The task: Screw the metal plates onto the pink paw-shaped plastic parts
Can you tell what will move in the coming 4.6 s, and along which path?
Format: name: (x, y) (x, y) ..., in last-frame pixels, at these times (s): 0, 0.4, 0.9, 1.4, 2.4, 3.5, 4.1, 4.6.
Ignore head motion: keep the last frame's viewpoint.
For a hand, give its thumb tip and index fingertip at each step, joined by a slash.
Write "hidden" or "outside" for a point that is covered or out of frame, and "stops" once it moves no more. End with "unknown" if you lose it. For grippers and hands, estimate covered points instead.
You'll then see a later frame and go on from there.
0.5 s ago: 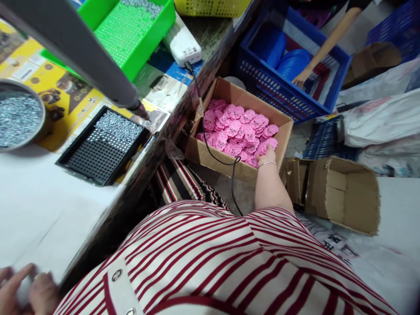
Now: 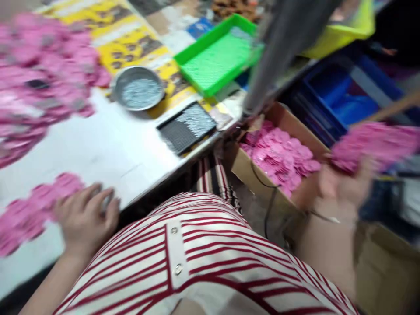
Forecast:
stack of pink paw-shaped parts: hidden hidden (85, 151) (48, 167) (96, 159) (101, 158) (86, 169) (67, 171)
pink paw-shaped plastic part: hidden hidden hidden hidden hidden hidden (109, 150) (93, 144)
pink paw-shaped plastic part: hidden hidden hidden hidden hidden (83, 147) (41, 152) (41, 152)
left hand: (118, 202)/(117, 188) (114, 182)/(110, 170) (92, 174)/(92, 159) (54, 184)/(35, 164) (106, 177)/(101, 152) (115, 172)/(99, 149) (106, 179)/(86, 150) (98, 184)/(70, 157)

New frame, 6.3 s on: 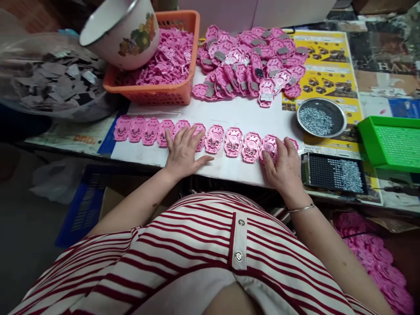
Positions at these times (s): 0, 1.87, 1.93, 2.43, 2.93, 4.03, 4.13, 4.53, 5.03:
pink paw-shaped plastic part: (198, 136) (196, 126) stops
pink paw-shaped plastic part: (269, 149) (256, 132) stops
pink paw-shaped plastic part: (291, 146) (278, 137) (278, 137) (278, 148) (289, 137) stops
handful of gray metal plates: hidden hidden hidden (77, 68) (37, 52) (102, 121) (103, 123) (105, 129) (95, 129)
small gray metal plate: hidden hidden hidden hidden hidden (104, 100) (105, 103) (113, 115) (101, 115)
left hand: (213, 156)/(204, 131) (107, 97)/(83, 74) (107, 96)/(86, 75) (95, 82)/(86, 71) (52, 46)/(52, 51) (100, 97)/(112, 113) (100, 100)/(113, 116) (97, 101)/(117, 116) (91, 104)/(106, 123)
right hand: (261, 154)/(274, 138) (269, 144)/(288, 112) (267, 142)/(284, 110) (258, 143)/(259, 118) (217, 122)/(206, 111) (93, 85)/(117, 102) (93, 92)/(117, 104) (123, 115)/(119, 117) (96, 109)/(103, 111)

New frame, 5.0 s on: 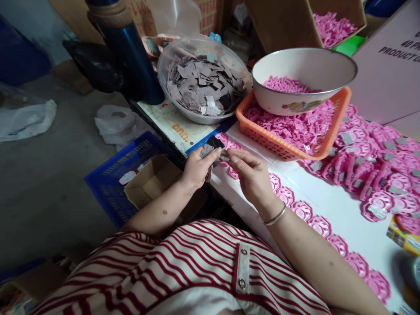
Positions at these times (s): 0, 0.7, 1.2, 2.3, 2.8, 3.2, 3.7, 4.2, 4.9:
handful of gray metal plates: (208, 160) (198, 165) (203, 169) (191, 167) (195, 167) (205, 175) (215, 190) (211, 180) (222, 192)
small gray metal plate: (223, 156) (215, 147) hidden (214, 149) stops
small black metal plate: hidden (204, 151) (217, 154) (231, 154) (225, 157) (220, 159) stops
small black metal plate: hidden hidden hidden (206, 154) (213, 158) (223, 171) (233, 189) (239, 170) (238, 171)
left hand: (225, 146)/(216, 156) (211, 156)/(203, 163) (218, 161)/(213, 166) (204, 154)/(198, 158) (210, 157)/(204, 160) (222, 169)/(216, 170) (230, 195)/(224, 195) (226, 167)/(218, 174) (236, 176)/(232, 184)
right hand: (229, 156)/(226, 153) (220, 143)/(219, 139) (215, 144)/(221, 154) (230, 152)/(228, 152) (212, 150)/(216, 157) (216, 164)/(219, 162) (231, 185)/(232, 188) (242, 163)/(241, 164) (238, 171)/(237, 180)

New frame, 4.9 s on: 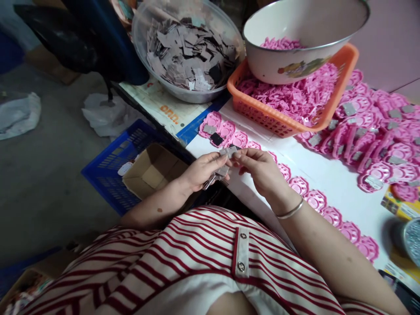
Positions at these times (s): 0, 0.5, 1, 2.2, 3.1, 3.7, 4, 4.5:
handful of gray metal plates: (219, 171) (222, 179) (223, 175) (239, 188) (235, 186) (243, 194) (244, 198) (247, 203)
small gray metal plate: (232, 152) (253, 153) hidden (246, 166) stops
small gray metal plate: hidden hidden hidden (255, 183) (262, 174) (262, 177) stops
small gray metal plate: hidden hidden hidden hidden hidden (262, 185) (265, 191) (276, 192)
left hand: (232, 153)/(229, 163) (240, 165)/(233, 170) (235, 150)/(232, 168) (259, 179)/(251, 179) (249, 169)/(248, 175) (262, 181)/(254, 186) (263, 188)/(258, 188) (270, 192)/(263, 193)
right hand: (233, 147)/(234, 158) (252, 147)/(251, 153) (241, 155)/(239, 158) (265, 185)/(256, 184) (270, 170)/(265, 169) (270, 190)/(265, 193) (274, 190)/(266, 189) (282, 196)/(272, 196)

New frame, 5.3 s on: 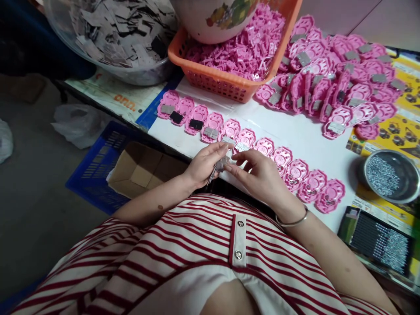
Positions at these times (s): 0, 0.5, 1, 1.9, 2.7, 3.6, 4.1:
handful of gray metal plates: (219, 166) (226, 172) (224, 176) (229, 176) hidden (234, 189) (239, 184)
small gray metal plate: hidden (239, 162) (246, 163) (260, 161) hidden (258, 163) (258, 163)
small gray metal plate: hidden hidden hidden hidden (243, 175) (258, 183) (272, 170)
left hand: (233, 143)/(234, 147) (241, 153)/(242, 160) (247, 161)/(239, 170) (249, 158)/(245, 161) unknown
right hand: (225, 164)/(230, 161) (244, 154)/(243, 158) (251, 172)/(254, 150) (267, 158)/(266, 166) (243, 170)/(245, 173) (261, 182)/(259, 181) (283, 167)/(281, 166)

